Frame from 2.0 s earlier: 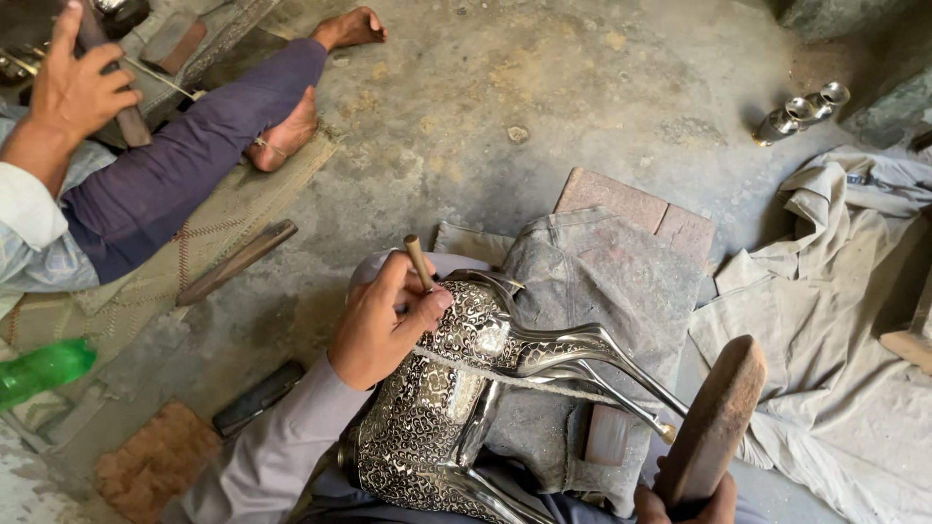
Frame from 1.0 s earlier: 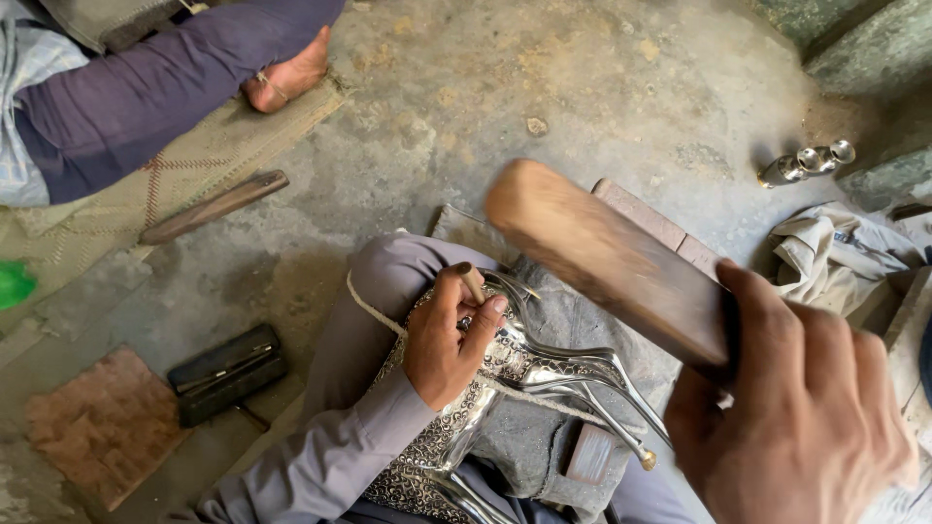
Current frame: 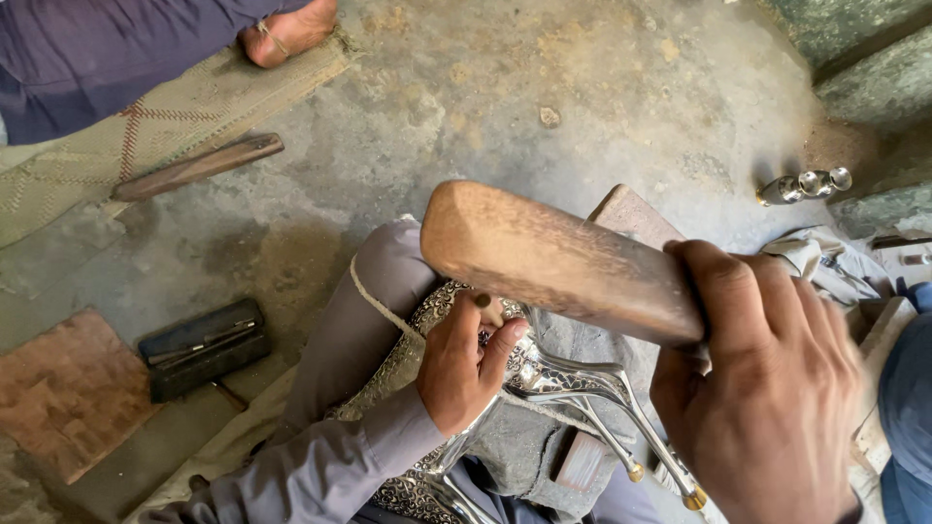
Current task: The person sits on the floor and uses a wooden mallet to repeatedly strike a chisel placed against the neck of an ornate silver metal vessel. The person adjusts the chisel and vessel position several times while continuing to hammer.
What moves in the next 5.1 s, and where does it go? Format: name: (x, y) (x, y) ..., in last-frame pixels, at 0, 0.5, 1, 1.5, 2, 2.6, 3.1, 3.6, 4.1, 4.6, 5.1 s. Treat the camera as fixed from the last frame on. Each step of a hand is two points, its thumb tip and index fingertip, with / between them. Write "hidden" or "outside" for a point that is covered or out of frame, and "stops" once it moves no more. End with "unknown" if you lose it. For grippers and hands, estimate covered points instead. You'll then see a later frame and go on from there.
flat wooden mallet: (604, 277) (673, 365) (816, 229) (755, 215) (748, 216) (668, 283) (642, 275) (656, 299) (641, 324) (654, 300) (643, 307)
small chisel: (491, 311) (476, 281) (526, 290) (520, 282) (514, 279) (483, 280) (493, 288) (511, 291) (506, 293) (501, 294) (501, 301)
engraved silver deer figurine: (444, 429) (450, 409) (445, 391) (439, 388) (437, 387) (445, 398) (443, 403) (436, 404) (451, 414) (454, 415) (443, 415)
left hand: (515, 329)/(499, 320) (505, 312)/(482, 277) (536, 309)/(527, 290) (530, 302)/(524, 281) (528, 298)/(523, 274) (505, 298)/(492, 291) (517, 303)/(503, 294) (519, 310)/(514, 285) (511, 310)/(499, 280) (520, 309)/(505, 297) (520, 308)/(508, 296)
right hand: (691, 314)/(672, 255) (758, 408)/(765, 320) (721, 337)/(763, 275) (693, 298)/(722, 244) (706, 310)/(731, 262) (729, 355)/(737, 260) (685, 302)/(687, 233) (704, 325)/(696, 280) (744, 378)/(734, 295) (717, 337)/(720, 273) (715, 330)/(720, 284)

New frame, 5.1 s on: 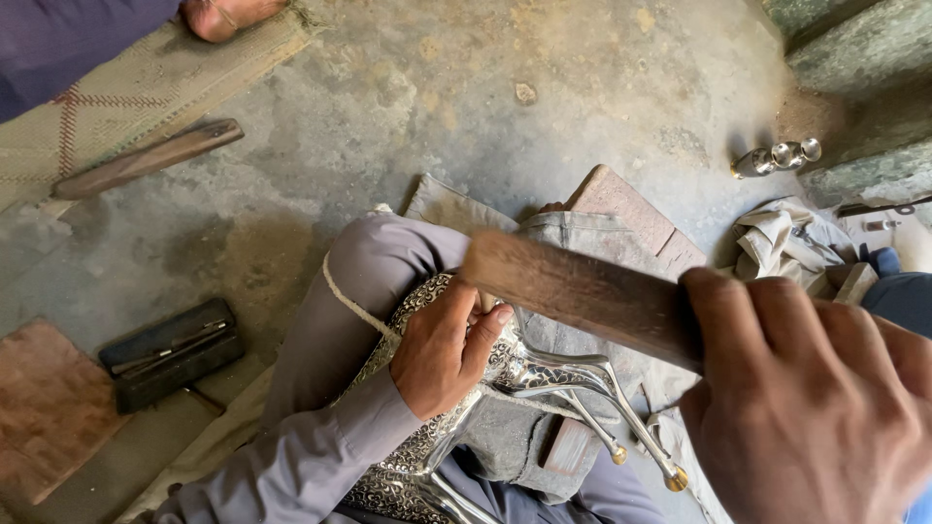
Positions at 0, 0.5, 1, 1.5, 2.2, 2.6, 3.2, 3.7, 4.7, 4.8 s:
flat wooden mallet: (633, 309) (630, 274) (619, 296) (621, 260) (601, 261) (643, 381) (733, 466) (691, 466) (696, 469) (633, 437)
small chisel: (484, 303) (486, 294) (484, 300) (467, 293) (473, 282) (463, 247) (603, 344) (599, 364) (607, 365) (607, 367)
engraved silver deer figurine: (428, 428) (426, 425) (422, 423) (417, 424) (407, 405) (420, 398) (441, 413) (445, 411) (454, 402) (457, 402)
left hand: (505, 310)/(491, 297) (504, 309)/(489, 308) (500, 308)/(488, 292) (490, 307)/(477, 290) (488, 302)/(476, 281) (489, 264)/(479, 245) (566, 367)/(608, 336) (563, 366)/(605, 354) (565, 356)/(612, 355) (568, 358)/(618, 355)
right hand: (709, 332)/(714, 283) (699, 328)/(710, 266) (701, 337)/(704, 280) (663, 319)/(674, 257) (661, 313)/(666, 244) (698, 430)/(729, 370) (636, 487)/(679, 475) (618, 485)/(684, 472) (631, 500)/(663, 464) (627, 501)/(662, 464)

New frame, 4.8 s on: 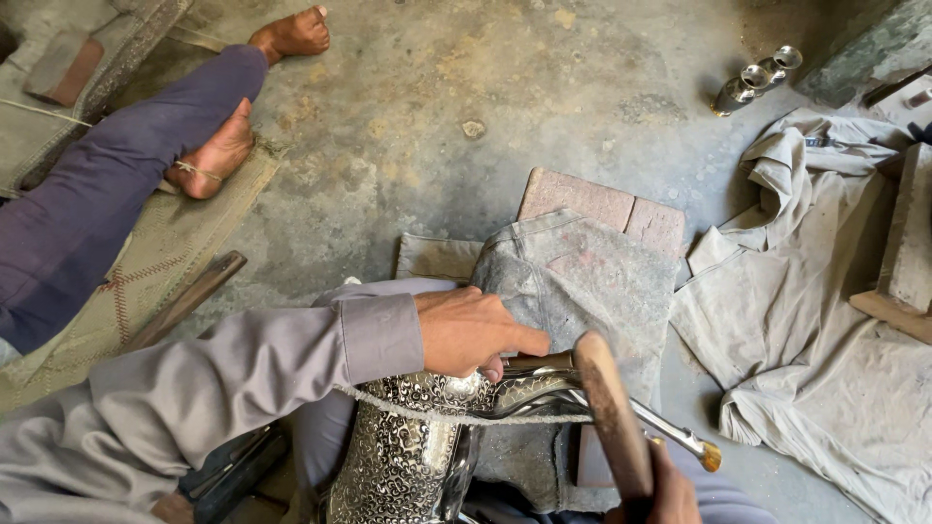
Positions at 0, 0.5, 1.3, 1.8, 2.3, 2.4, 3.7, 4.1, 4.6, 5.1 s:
flat wooden mallet: (616, 425) (650, 433) (743, 479) outside outside outside hidden hidden hidden hidden
small chisel: (533, 362) (530, 355) (546, 335) outside outside outside (592, 483) (594, 476) (594, 456) (586, 456)
engraved silver deer figurine: (411, 440) (414, 440) (415, 449) (421, 417) (411, 418) (405, 414) (388, 409) (386, 412) (385, 411) (393, 418)
left hand: (494, 365)/(539, 348) (491, 361)/(533, 350) (542, 372)/(541, 333) outside outside outside outside outside outside outside
right hand: (636, 496)/(663, 445) (633, 489)/(660, 442) (683, 513)/(733, 488) outside outside outside (592, 499)/(599, 474) (590, 498)/(597, 474) (595, 466)/(599, 461) (582, 459)/(588, 460)

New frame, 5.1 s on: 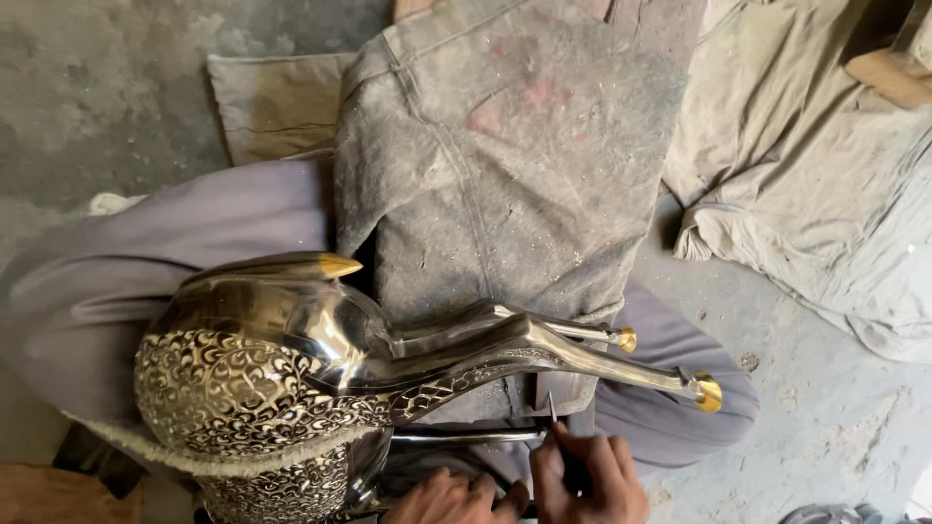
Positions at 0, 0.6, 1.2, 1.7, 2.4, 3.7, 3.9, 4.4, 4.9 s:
small chisel: (555, 422) (544, 426) (545, 422) (546, 425) (543, 419) (537, 415) (542, 399) (530, 431) (534, 415)
left hand: (508, 520)/(521, 495) outside/(506, 498) outside/(495, 505) outside/(488, 508) outside/(503, 499) outside/(466, 508) outside/(463, 514) outside/(465, 514) outside/(462, 522)
right hand: (551, 426)/(558, 430) (542, 431)/(550, 440) (544, 435)/(554, 430) (543, 438)/(555, 439) (538, 433)/(545, 432) (540, 432)/(545, 413) (544, 418)/(547, 402) (537, 429)/(538, 414) (537, 428)/(538, 413)

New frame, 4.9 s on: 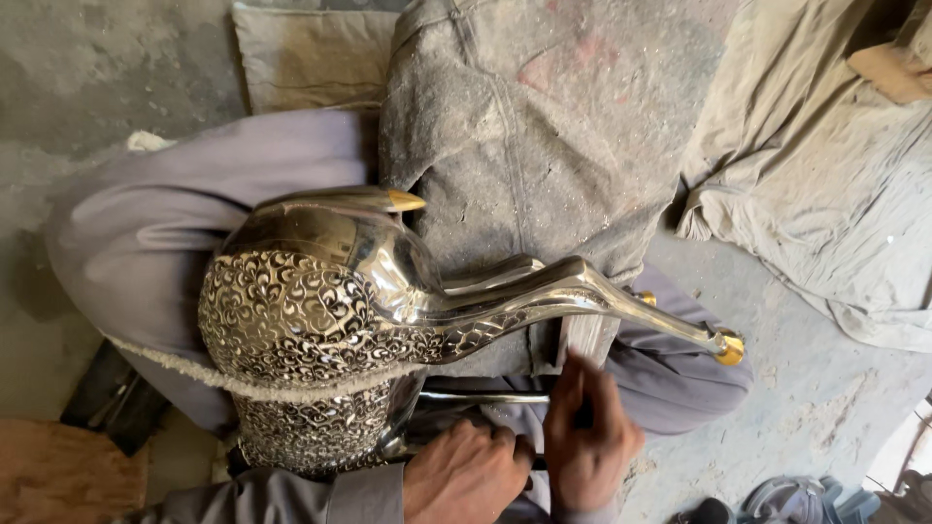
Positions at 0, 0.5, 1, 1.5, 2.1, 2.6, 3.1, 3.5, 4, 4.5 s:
small chisel: (571, 361) (570, 351) (559, 379) (562, 377) (621, 370) (573, 375) (561, 364) (559, 356) (557, 351) (557, 337)
engraved silver deer figurine: (313, 357) (324, 355) (330, 353) (328, 351) (315, 353) (307, 359) (292, 368) (289, 372) (289, 373) (311, 369)
left hand: (489, 484)/(492, 464) (496, 480)/(494, 459) (494, 479)/(488, 457) (496, 486)/(491, 471) (513, 482)/(511, 447) (511, 478)/(495, 460) (515, 469)/(502, 449) (512, 470)/(491, 455) (507, 471)/(490, 456) (494, 484)/(487, 460)
right hand: (574, 373)/(575, 359) (570, 372)/(571, 359) (564, 377)/(568, 362) (572, 395)/(575, 377) (605, 378)/(626, 344) (578, 389)/(580, 357) (561, 387)/(569, 360) (556, 380)/(568, 352) (561, 370)/(568, 350) (561, 348)/(563, 335)

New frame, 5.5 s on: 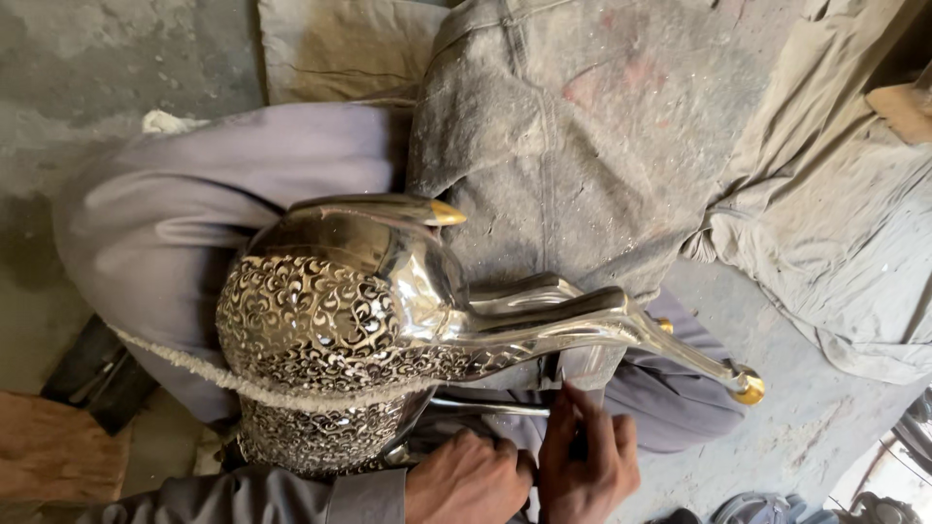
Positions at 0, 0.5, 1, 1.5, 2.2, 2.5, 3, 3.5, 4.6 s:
small chisel: (565, 383) (577, 385) (569, 381) (564, 400) outside outside outside outside (669, 444)
engraved silver deer figurine: (335, 364) (343, 361) (351, 357) (347, 353) (337, 356) (337, 356) (337, 356) (337, 356) (352, 392)
left hand: (501, 496)/(487, 479) (484, 508)/(484, 482) (478, 504)/(484, 487) (483, 507)/(485, 484) outside outside outside outside (727, 521)/(660, 433)
right hand: (571, 387)/(583, 376) (568, 386)/(577, 376) (563, 390)/(571, 378) (562, 391)/(572, 379) outside/(569, 510) outside outside (725, 431)/(766, 407) (841, 483)/(844, 446)

